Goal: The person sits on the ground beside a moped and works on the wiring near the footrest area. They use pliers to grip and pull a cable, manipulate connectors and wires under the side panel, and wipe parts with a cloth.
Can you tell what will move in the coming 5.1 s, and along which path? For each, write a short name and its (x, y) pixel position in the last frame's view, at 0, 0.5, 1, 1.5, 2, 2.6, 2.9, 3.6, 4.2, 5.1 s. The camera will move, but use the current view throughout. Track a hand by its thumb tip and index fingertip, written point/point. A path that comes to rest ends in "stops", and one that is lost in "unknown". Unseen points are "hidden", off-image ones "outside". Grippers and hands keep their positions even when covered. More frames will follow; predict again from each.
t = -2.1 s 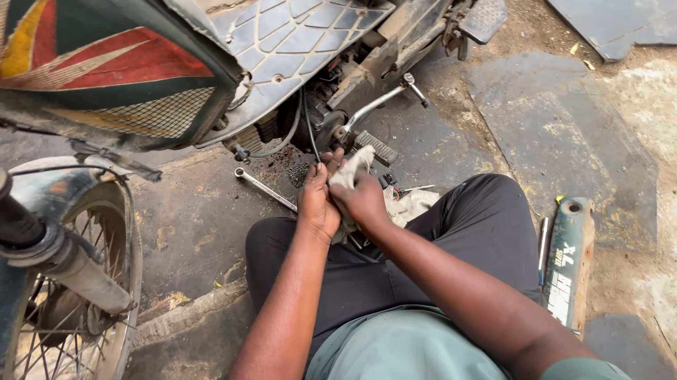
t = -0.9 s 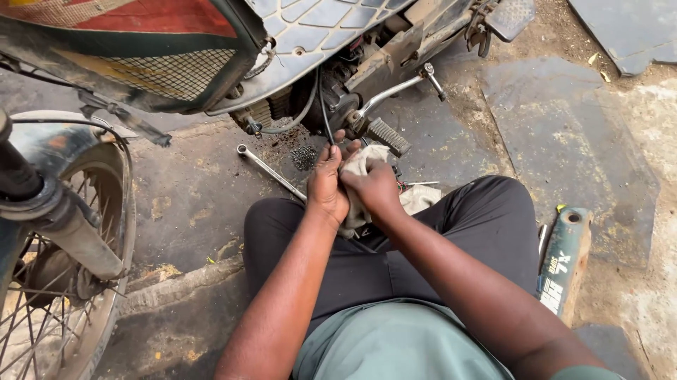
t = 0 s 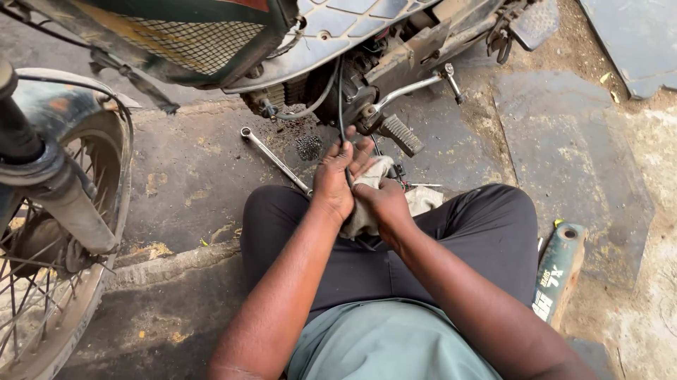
off-white cloth rag: (366, 190) (366, 189) (364, 189) (367, 183) (368, 184) (365, 189) (365, 203) (366, 199) (375, 173) (348, 186)
thin black cable: (343, 137) (346, 137) (334, 139) (340, 141) (344, 135) (347, 138) (348, 140) (344, 135) (343, 131) (339, 124)
left hand: (349, 144)/(353, 131) (350, 141)/(357, 129) (335, 142)/(350, 139) (336, 139)/(356, 135) (350, 142)/(356, 137) (355, 145)/(361, 141) (358, 146)/(362, 142) (345, 142)/(358, 146) (343, 143)/(356, 143) (345, 176)/(348, 178)
right hand: (358, 186)/(356, 184) (358, 181)/(357, 178) (354, 179)/(351, 177) (352, 179)/(355, 177) (358, 182)/(357, 175) (358, 177)/(356, 176) (360, 185)/(356, 181) (359, 177)/(357, 178) (362, 192)/(360, 183) (335, 133)/(339, 132)

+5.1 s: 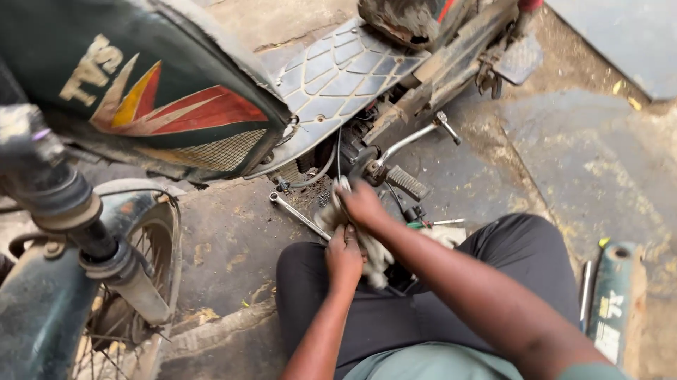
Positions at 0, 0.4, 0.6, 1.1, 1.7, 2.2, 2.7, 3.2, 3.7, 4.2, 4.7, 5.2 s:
off-white cloth rag: (358, 232) (346, 194) (385, 228) (384, 266) (381, 257) (381, 261) (387, 259) (386, 254) (398, 236) (376, 219) (374, 210) (366, 214)
thin black cable: (340, 179) (394, 144) (402, 167) (411, 196) (430, 221) (405, 217) (396, 205) (403, 221) (369, 225) (367, 226) (387, 239) (312, 207)
left hand: (351, 225)/(355, 226) (341, 227)/(352, 233) (330, 213)/(331, 214) (353, 219)/(363, 226) (373, 244)/(370, 244) (369, 236)/(370, 234) (366, 231)/(371, 237) (379, 235)/(382, 238) (367, 232)/(370, 236) (364, 240)/(376, 245) (365, 245)/(378, 251) (359, 245)/(374, 254)
right hand: (338, 187)/(342, 185) (352, 171)/(348, 182) (360, 219)/(353, 225) (373, 291)/(377, 284) (369, 217)/(361, 219) (379, 249)/(374, 243) (403, 260)/(395, 250) (384, 243)/(382, 233) (406, 232)/(402, 224) (376, 175)/(379, 170) (377, 133)/(360, 145) (346, 128)/(346, 130)

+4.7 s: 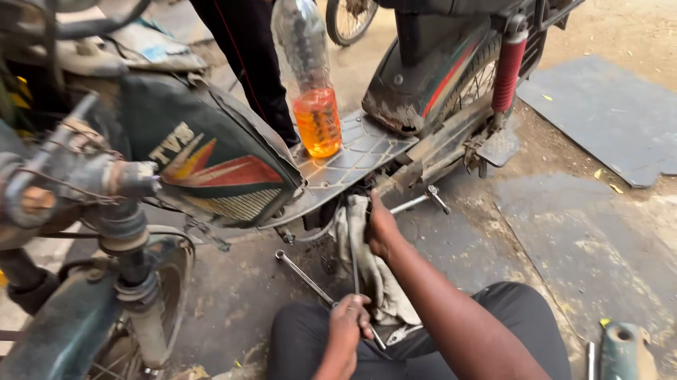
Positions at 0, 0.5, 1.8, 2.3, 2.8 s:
off-white cloth rag: (367, 264) (360, 268) (380, 325) hidden hidden
thin black cable: (354, 269) (299, 241) (321, 321) stops
left hand: (357, 297)/(369, 303) (351, 296)/(364, 305) (310, 312)/(315, 320) unknown
right hand: (369, 194)/(355, 204) (344, 189)/(344, 191) (346, 320)/(349, 310) unknown

